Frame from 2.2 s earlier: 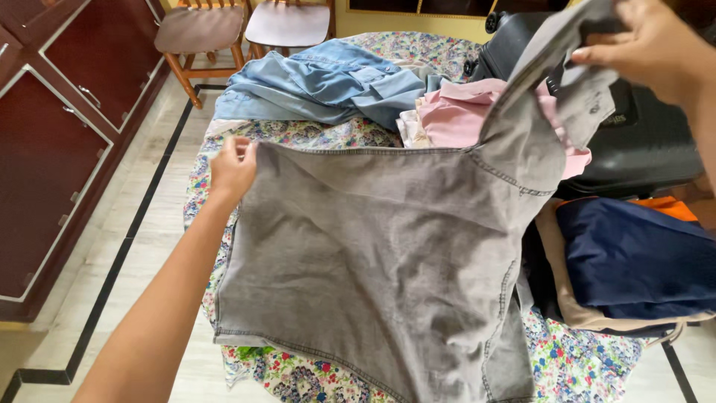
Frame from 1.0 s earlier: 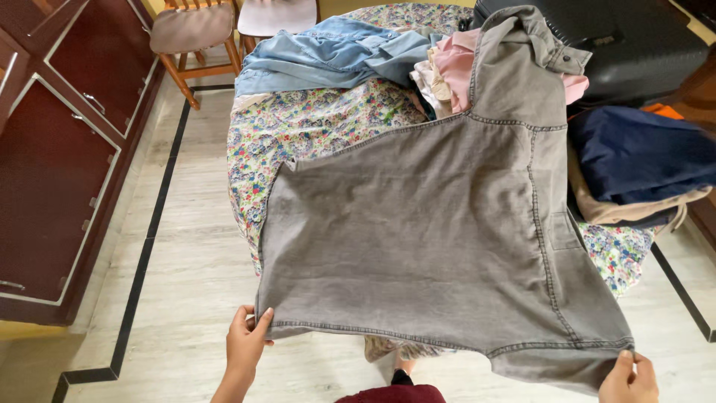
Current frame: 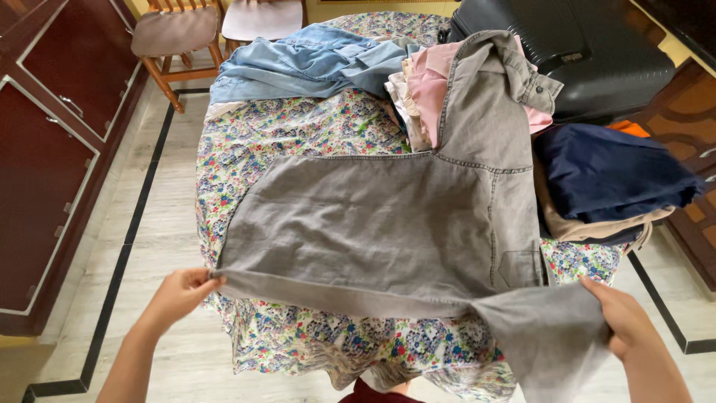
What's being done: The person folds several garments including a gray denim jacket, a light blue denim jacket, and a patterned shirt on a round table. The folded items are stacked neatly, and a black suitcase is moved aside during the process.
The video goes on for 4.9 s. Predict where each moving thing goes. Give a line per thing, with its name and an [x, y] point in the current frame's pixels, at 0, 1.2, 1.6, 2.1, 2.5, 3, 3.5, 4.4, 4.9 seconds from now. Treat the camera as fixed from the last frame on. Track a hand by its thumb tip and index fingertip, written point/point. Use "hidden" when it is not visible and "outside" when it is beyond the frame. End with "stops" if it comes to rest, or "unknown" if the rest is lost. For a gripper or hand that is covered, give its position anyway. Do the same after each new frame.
gray denim shirt: [408, 224] [419, 205] [413, 212] [409, 219] [408, 215] [407, 221] [402, 214] [403, 220] [406, 230]
left hand: [222, 281]/[222, 285] [490, 299]/[488, 290] [366, 322]/[354, 315] [311, 318]/[310, 302] [272, 266]/[273, 250] [265, 259]/[269, 251] [259, 273]/[266, 261] [254, 267]/[209, 242] [251, 282]/[242, 281]
right hand: [586, 282]/[578, 291] [537, 229]/[513, 227] [518, 264]/[490, 257] [499, 275]/[489, 275] [503, 292]/[497, 288] [501, 308]/[496, 303] [439, 257]/[438, 249] [490, 279]/[534, 269] [520, 319]/[549, 327]

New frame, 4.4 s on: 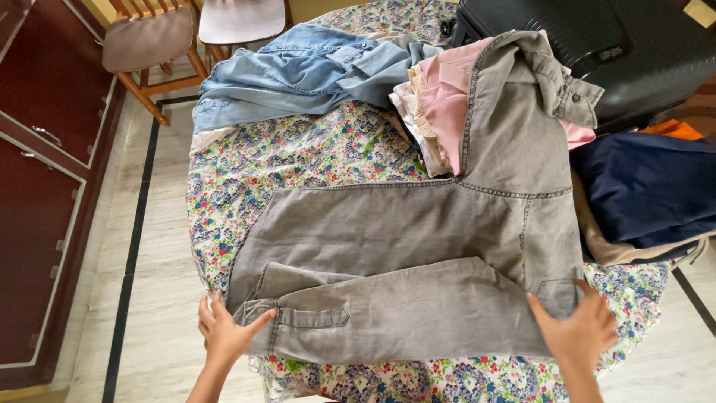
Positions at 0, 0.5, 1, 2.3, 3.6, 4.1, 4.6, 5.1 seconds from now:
gray denim shirt: [425, 246] [428, 252] [429, 279] [458, 278] [458, 343] [464, 346] [468, 370] [482, 395]
left hand: [269, 314]/[216, 294] [268, 333]/[258, 330] [258, 380]/[248, 381] [309, 257]/[306, 250] [334, 370]/[332, 351] [421, 333]/[421, 317] [510, 310]/[490, 247] [518, 360]/[502, 335]
right hand: [529, 302]/[579, 287] [563, 336]/[594, 339] [582, 365]/[581, 369] [540, 182]/[539, 182] [597, 329]/[619, 311] [558, 266]/[550, 247] [512, 274]/[514, 268] [565, 384]/[537, 309]

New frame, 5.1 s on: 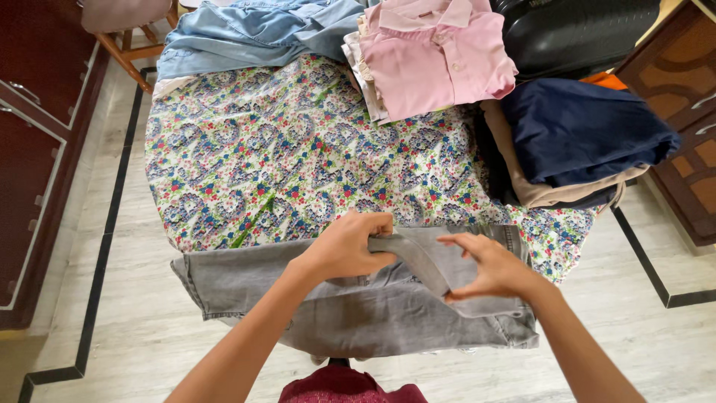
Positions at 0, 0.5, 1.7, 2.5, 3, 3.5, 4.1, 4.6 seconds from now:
gray denim shirt: [369, 297] [369, 295] [360, 286] [362, 293] [389, 292] [409, 285] [391, 255] [377, 249]
left hand: [392, 258]/[382, 238] [298, 377]/[303, 326] [217, 281]/[188, 281] [216, 314]/[213, 301] [323, 318]/[329, 269] [322, 290]/[297, 271] [299, 206]/[278, 192] [417, 329]/[414, 287]
right hand: [449, 295]/[436, 235] [457, 337]/[447, 306] [426, 251]/[428, 230] [292, 313]/[280, 281] [338, 286]/[354, 287] [416, 283]/[426, 265] [483, 268]/[499, 245] [475, 251]/[473, 241]

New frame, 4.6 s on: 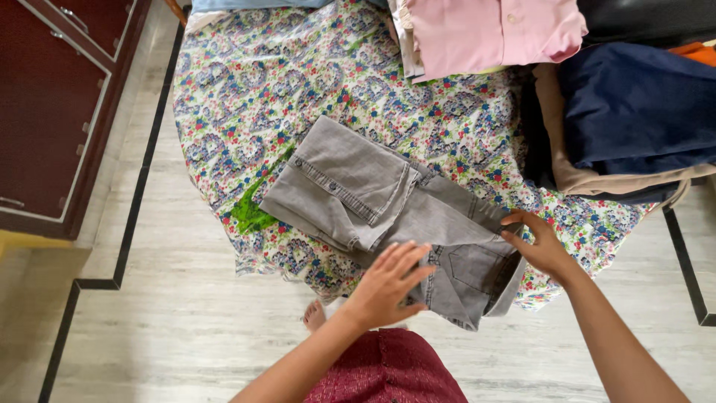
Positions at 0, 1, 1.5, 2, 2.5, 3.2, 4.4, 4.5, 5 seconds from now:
gray denim shirt: [397, 218] [340, 187] [332, 185] [339, 192] [343, 185] outside outside stops
light blue denim shirt: [263, 4] [263, 4] [263, 4] [263, 4] [263, 4] [263, 4] outside outside [291, 37]
left hand: [426, 305]/[430, 263] [320, 224]/[328, 213] [290, 202]/[260, 211] [335, 228]/[306, 231] [312, 195]/[298, 183] outside outside outside [291, 159]/[286, 163]
right hand: [503, 235]/[503, 224] [434, 110]/[414, 129] [349, 137]/[342, 102] [348, 172]/[365, 128] [365, 174]/[386, 139] outside [466, 23]/outside [466, 23]/outside [462, 11]/outside

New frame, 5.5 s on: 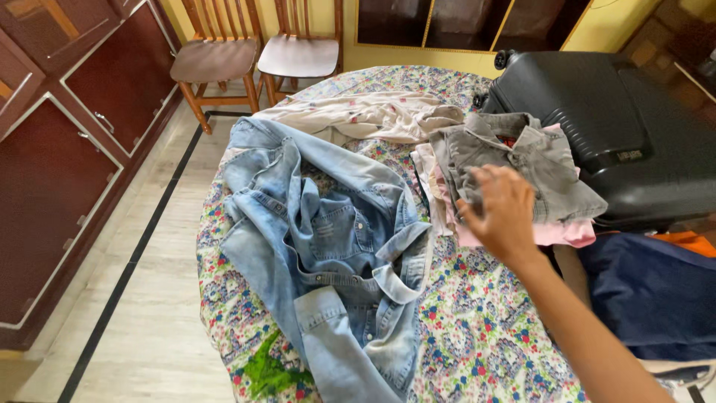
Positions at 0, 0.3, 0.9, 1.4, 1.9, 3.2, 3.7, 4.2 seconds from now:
light blue denim shirt: [326, 227] [327, 271] outside outside outside outside outside [421, 389]
right hand: [460, 208]/[475, 175] [412, 345]/[379, 329] outside outside [636, 402]/[611, 374] outside outside [615, 181]/[649, 117]

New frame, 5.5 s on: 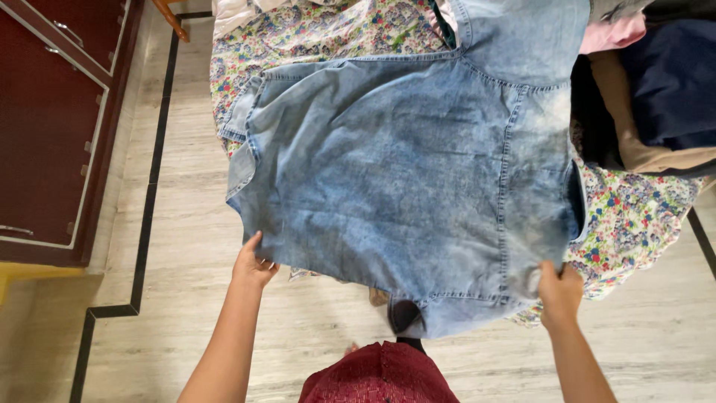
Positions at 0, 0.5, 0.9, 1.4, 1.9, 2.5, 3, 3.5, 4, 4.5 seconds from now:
light blue denim shirt: [414, 168] [410, 174] [415, 184] [413, 191] [412, 192] [410, 198] [411, 186] [410, 203] [419, 199] [418, 161]
left hand: [259, 231]/[265, 236] [245, 229]/[248, 228] [242, 249]/[243, 245] [239, 259]/[243, 254] [240, 246]/[246, 243] [232, 262]/[236, 257] [228, 274]/[231, 274] [221, 293]/[224, 294] [199, 271]/[207, 263] [213, 196]/[224, 192]
right hand: [542, 260]/[542, 268] [519, 310]/[513, 308] [607, 302]/[594, 290] [503, 359]/[519, 341] [562, 352]/[556, 329] outside/[609, 392] [540, 331]/[555, 321] [577, 328]/[565, 343] [634, 295]/[617, 310] [580, 172]/[576, 182]

